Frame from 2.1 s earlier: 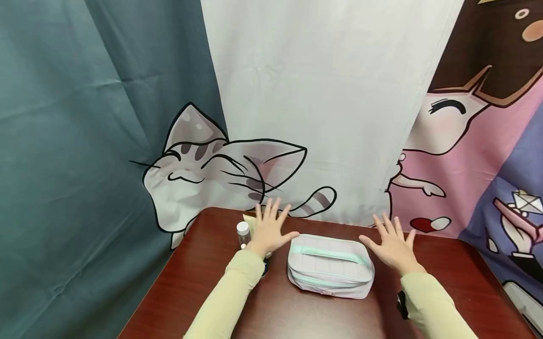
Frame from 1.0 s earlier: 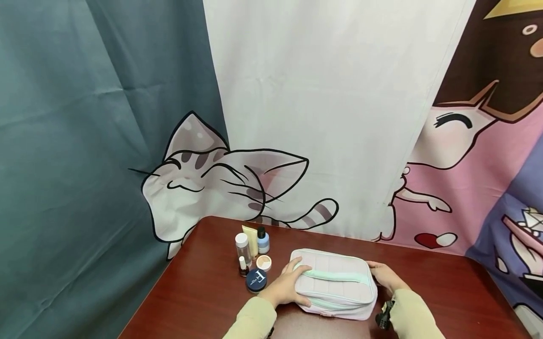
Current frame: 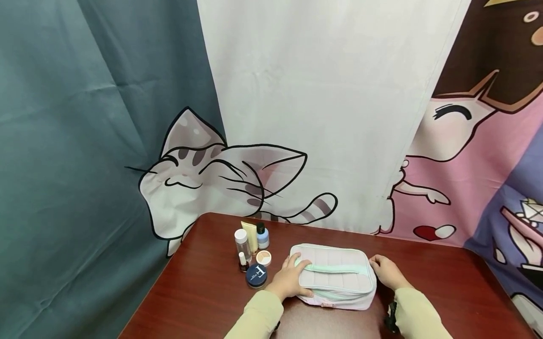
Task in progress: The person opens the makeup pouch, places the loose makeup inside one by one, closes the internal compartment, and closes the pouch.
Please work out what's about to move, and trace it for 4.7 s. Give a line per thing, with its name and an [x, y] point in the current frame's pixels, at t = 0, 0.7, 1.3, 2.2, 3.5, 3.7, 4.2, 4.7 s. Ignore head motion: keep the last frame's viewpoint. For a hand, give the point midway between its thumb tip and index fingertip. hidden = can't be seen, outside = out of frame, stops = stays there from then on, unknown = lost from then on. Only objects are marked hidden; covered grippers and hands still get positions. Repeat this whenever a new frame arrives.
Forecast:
right hand: [372, 267] [379, 275] [381, 285] [374, 306] [338, 309] [333, 307] [319, 303] [327, 297]

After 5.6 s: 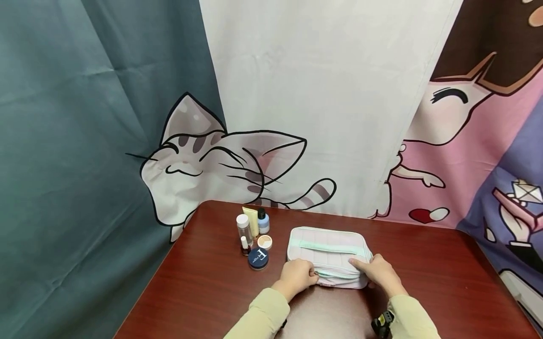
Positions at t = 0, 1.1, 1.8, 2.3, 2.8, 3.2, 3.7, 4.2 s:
left hand: [313, 280] [311, 279] [286, 267] [282, 257] [282, 243] [289, 232] stops
right hand: [362, 266] [351, 264] [355, 264] [357, 265] [362, 266] [365, 268] [363, 269] [368, 255]

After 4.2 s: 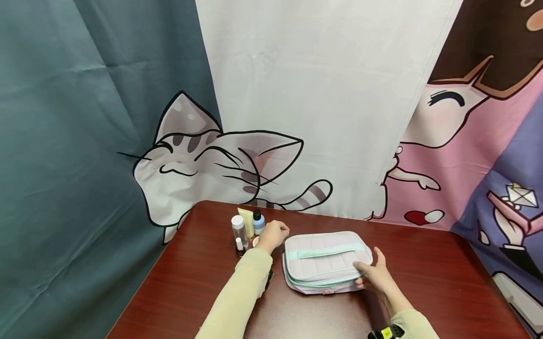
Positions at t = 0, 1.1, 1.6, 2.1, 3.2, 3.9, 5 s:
small dark bottle with white cap: [240, 246] [240, 246] [240, 246] [234, 245] [284, 222] [305, 222] [323, 231]
left hand: [289, 233] [256, 224] [241, 243] [238, 244] [290, 223] [310, 223] [330, 234]
right hand: [364, 257] [356, 245] [359, 235] [358, 232] [357, 230] [357, 234] [351, 237]

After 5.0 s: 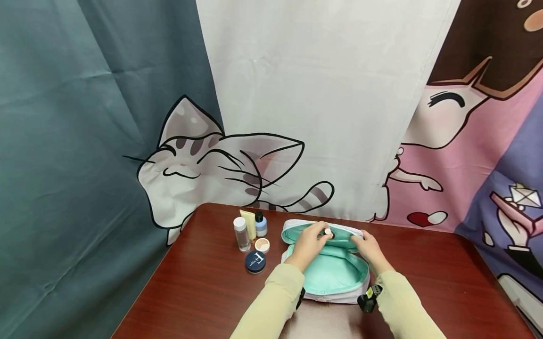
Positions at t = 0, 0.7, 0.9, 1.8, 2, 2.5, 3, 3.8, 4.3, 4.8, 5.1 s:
small dark bottle with white cap: [324, 233] [298, 229] [299, 231] hidden hidden [300, 233] stops
round navy powder compact: [255, 262] [255, 262] [255, 262] [255, 262] [255, 262] [257, 261] [258, 260] [267, 257] [294, 239] [315, 224] [318, 224]
left hand: [332, 235] [300, 226] [299, 228] [299, 232] [300, 233] [274, 232] [257, 258] [271, 254] [296, 232] [315, 222] [318, 222]

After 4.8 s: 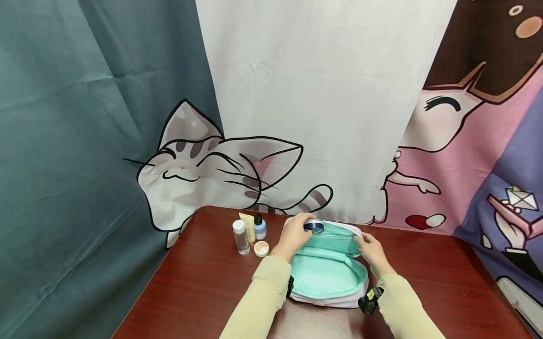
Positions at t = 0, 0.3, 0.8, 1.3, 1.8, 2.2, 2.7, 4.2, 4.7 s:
round navy powder compact: [314, 227] [316, 226] [318, 233] [319, 231] [317, 239] stops
small white jar with peach top: [261, 249] [261, 249] [261, 249] [261, 249] [261, 249] [261, 249] [261, 249] hidden [271, 243]
left hand: [313, 225] [317, 225] [319, 234] [318, 230] [315, 236] [317, 239] [297, 218] [267, 246] [274, 243]

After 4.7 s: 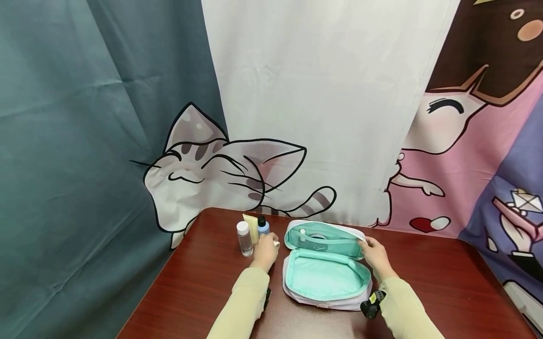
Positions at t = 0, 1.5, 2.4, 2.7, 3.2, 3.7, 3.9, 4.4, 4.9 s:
small white jar with peach top: [275, 244] [330, 235] [338, 240] [338, 242] [337, 245] stops
left hand: [277, 245] [330, 237] [337, 241] [336, 247] [334, 249] [328, 240] [294, 223] [243, 233] [243, 240]

